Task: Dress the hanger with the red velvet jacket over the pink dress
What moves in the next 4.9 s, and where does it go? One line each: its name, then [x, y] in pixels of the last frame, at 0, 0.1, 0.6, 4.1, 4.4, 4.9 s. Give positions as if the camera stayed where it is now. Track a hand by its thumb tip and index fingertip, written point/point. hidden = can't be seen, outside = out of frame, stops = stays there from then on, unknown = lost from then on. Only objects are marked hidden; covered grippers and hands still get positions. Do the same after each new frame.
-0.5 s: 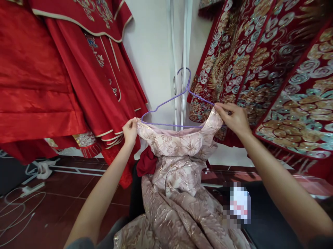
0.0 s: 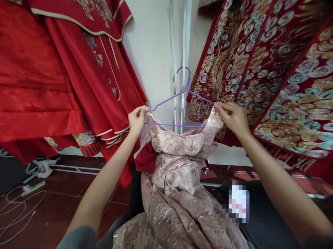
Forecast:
red velvet jacket: [146, 159] [146, 159] [146, 159] [148, 151] [180, 131] [186, 115]
left hand: [143, 107]/[147, 108] [139, 110]/[142, 111] [139, 109]/[142, 110] [150, 125]/[150, 125] [148, 124]/[147, 125] [136, 100]/[136, 99]
right hand: [216, 107]/[213, 104] [217, 106]/[214, 103] [215, 108]/[212, 105] [211, 132]/[212, 130] [226, 124]/[222, 124] [262, 97]/[250, 93]

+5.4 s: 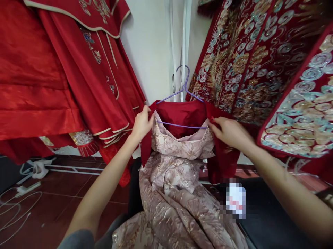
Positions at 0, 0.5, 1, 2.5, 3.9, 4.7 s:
red velvet jacket: [183, 116] [190, 129] [190, 132] stops
left hand: [157, 116]/[152, 114] [179, 129]/[179, 123] [180, 126]/[176, 123] [182, 128]/[181, 130] [185, 126]/[185, 127] [171, 138]/[180, 146]
right hand: [210, 124]/[211, 127] [188, 129]/[188, 126] [185, 128]/[185, 116] [184, 127]/[181, 117] [186, 123]/[187, 116] [190, 152]/[192, 140]

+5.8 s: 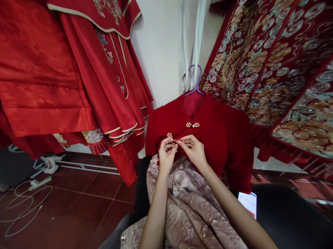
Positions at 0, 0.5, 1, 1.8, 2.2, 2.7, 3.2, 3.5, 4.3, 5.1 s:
left hand: [178, 144]/[172, 138] [174, 140]/[173, 137] [173, 140]/[173, 138] [169, 158]/[163, 148] [171, 160]/[169, 156] [171, 159]/[169, 155] [171, 158]/[170, 155] [171, 159]/[170, 156] [171, 159]/[171, 155] [170, 146]/[171, 146]
right hand: [179, 141]/[181, 140] [177, 139]/[179, 139] [175, 137]/[178, 138] [190, 160]/[188, 155] [184, 164]/[185, 161] [176, 155]/[175, 153] [174, 155]/[173, 154] [174, 155]/[174, 154] [190, 156]/[188, 155] [190, 159]/[187, 158]

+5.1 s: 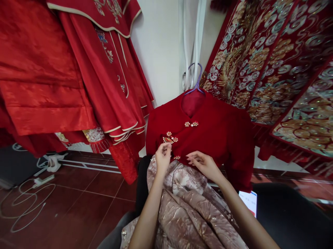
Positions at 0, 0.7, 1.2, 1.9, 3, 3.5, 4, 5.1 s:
pink brocade dress: [184, 190] [184, 190] [184, 190] [184, 190] [184, 190] [184, 190] [184, 190] [193, 179]
red velvet jacket: [199, 133] [201, 133] [200, 134] [203, 133] [202, 137] [197, 112] [229, 181] [220, 171]
left hand: [170, 145]/[171, 145] [171, 137]/[172, 136] [174, 135]/[176, 136] [193, 126]/[192, 125] [171, 116]/[174, 102] [151, 110]/[153, 110] unknown
right hand: [190, 158]/[187, 157] [190, 158]/[188, 157] [191, 158]/[188, 157] [195, 156]/[192, 155] [202, 114]/[215, 93] [247, 113]/[243, 111] [218, 157]/[216, 158] [242, 111]/[238, 111]

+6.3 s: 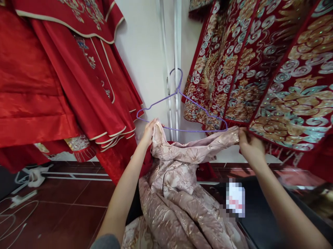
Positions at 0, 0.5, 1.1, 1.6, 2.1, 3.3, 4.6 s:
red velvet jacket: [204, 171] [204, 171] [204, 171] [204, 171] [204, 171] [141, 164] [141, 155]
left hand: [158, 119]/[160, 124] [159, 121]/[163, 126] [127, 122]/[131, 127] [131, 121]/[134, 124] [148, 107]/[150, 109] [145, 155]/[145, 152] [147, 132]/[148, 131]
right hand: [239, 133]/[236, 133] [214, 109]/[211, 109] [210, 107]/[211, 108] [211, 107]/[212, 108] [208, 110]/[210, 109] unknown

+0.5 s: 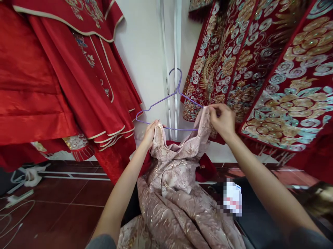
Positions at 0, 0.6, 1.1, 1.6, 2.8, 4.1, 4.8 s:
red velvet jacket: [205, 168] [205, 168] [205, 168] [205, 168] [140, 163] [140, 153] [176, 118]
left hand: [158, 120]/[161, 125] [125, 121]/[130, 126] [129, 120]/[133, 123] [147, 106]/[149, 108] [144, 154]/[143, 151] [146, 131]/[147, 130] [132, 107]/[132, 107]

